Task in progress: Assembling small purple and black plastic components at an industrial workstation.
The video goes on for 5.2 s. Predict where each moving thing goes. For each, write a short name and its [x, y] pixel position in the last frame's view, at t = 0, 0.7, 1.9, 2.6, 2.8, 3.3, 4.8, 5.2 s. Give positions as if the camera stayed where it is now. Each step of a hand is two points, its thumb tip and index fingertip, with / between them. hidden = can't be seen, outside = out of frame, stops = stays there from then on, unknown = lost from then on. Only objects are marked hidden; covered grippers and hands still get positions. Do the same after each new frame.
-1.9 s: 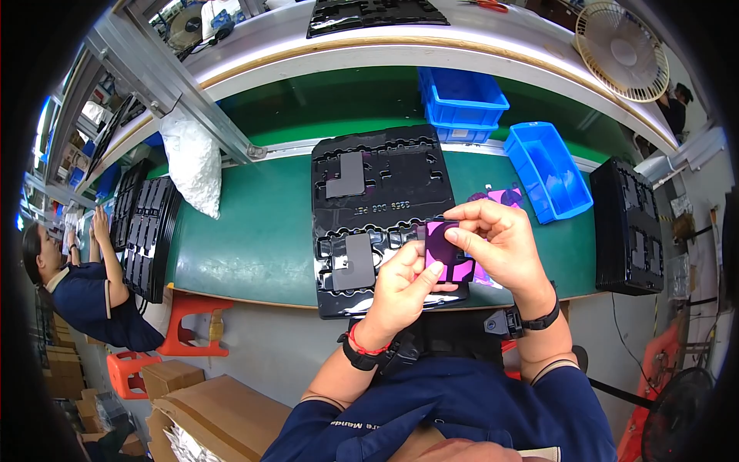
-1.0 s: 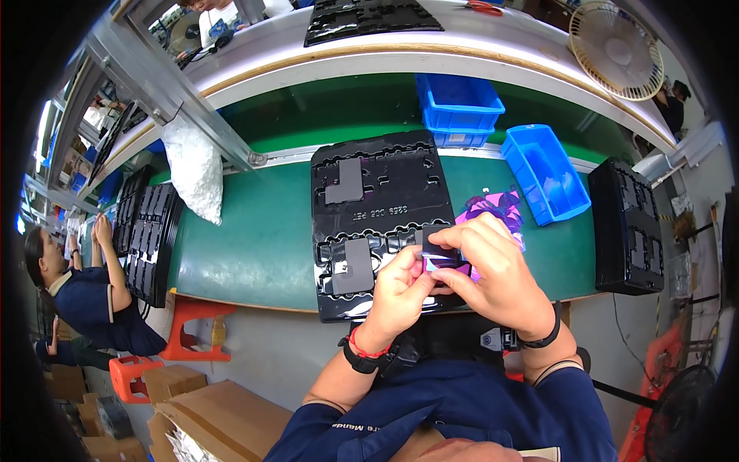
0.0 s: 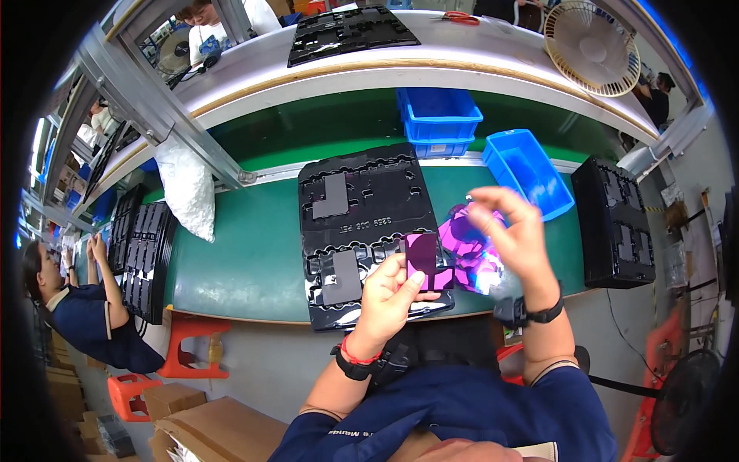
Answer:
flat black component with purple film: [426, 261] [430, 261] [420, 281] [412, 262] [418, 261] stops
left hand: [421, 275]/[425, 254] [423, 274]/[427, 253] [408, 274]/[379, 221] [416, 269]/[422, 257] [423, 275]/[428, 260] [425, 276]/[433, 260] [426, 278]/[432, 266] [427, 284]/[428, 266]
right hand: [481, 212]/[481, 194] [439, 249]/[433, 222] [443, 283]/[439, 270] [438, 252]/[438, 236] [433, 247]/[429, 232] [435, 241]/[433, 229] [450, 243]/[444, 236] [435, 291]/[431, 265]

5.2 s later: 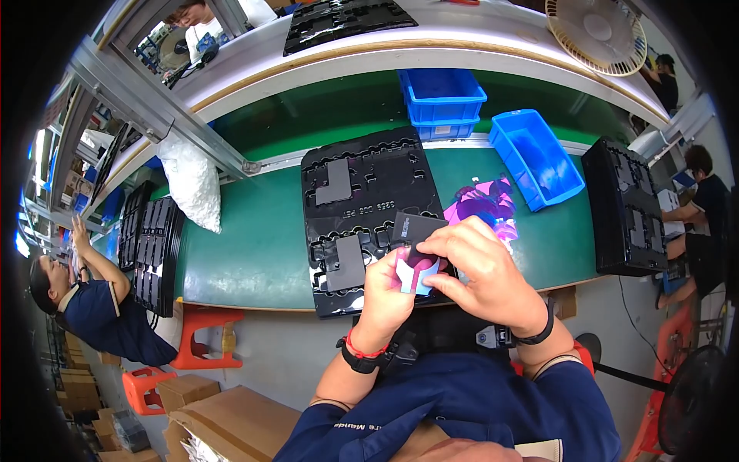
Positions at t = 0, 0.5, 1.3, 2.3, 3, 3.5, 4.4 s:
flat black component with purple film: [417, 240] [418, 239] [420, 243] [432, 247] [395, 168] stops
left hand: [430, 269]/[430, 251] [427, 262]/[433, 250] [426, 263]/[434, 247] [434, 272]/[442, 253] [373, 277]/[355, 249] [366, 279]/[355, 249] [311, 260]/[300, 235]
right hand: [436, 277]/[430, 250] [475, 201]/[473, 185] [444, 235]/[438, 221] [441, 248]/[436, 235] [412, 181]/[406, 173] [491, 209]/[490, 197] [457, 245]/[458, 241]

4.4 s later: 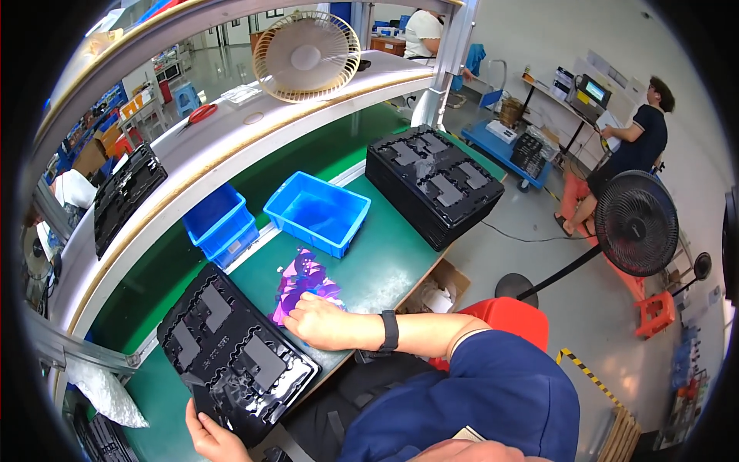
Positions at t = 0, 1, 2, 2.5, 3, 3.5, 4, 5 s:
flat black component with purple film: [264, 362] [238, 348] [257, 349] stops
left hand: [206, 415]/[188, 401] [226, 369]/[232, 345] [264, 363]/[245, 346] stops
right hand: [301, 330]/[299, 328] [273, 369]/[255, 360] [256, 343]/[240, 321] [256, 339]/[244, 324] stops

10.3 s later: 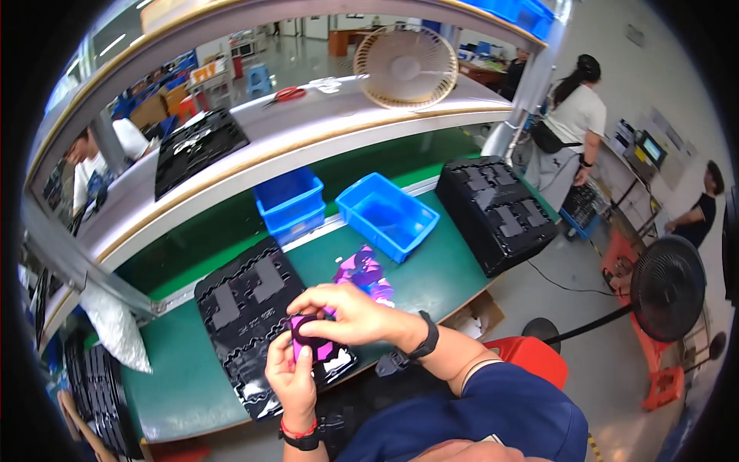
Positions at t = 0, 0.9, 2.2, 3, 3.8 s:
flat black component with purple film: [309, 338] [296, 361] [276, 338] [255, 331] [269, 342]
left hand: [306, 349]/[293, 331] [292, 367]/[247, 319] [282, 348]/[284, 341] [268, 344]/[269, 332] [289, 354]/[278, 341]
right hand: [305, 330]/[296, 311] [320, 367]/[321, 359] [296, 346]/[297, 340] [298, 338]/[296, 329] [308, 340]/[300, 326]

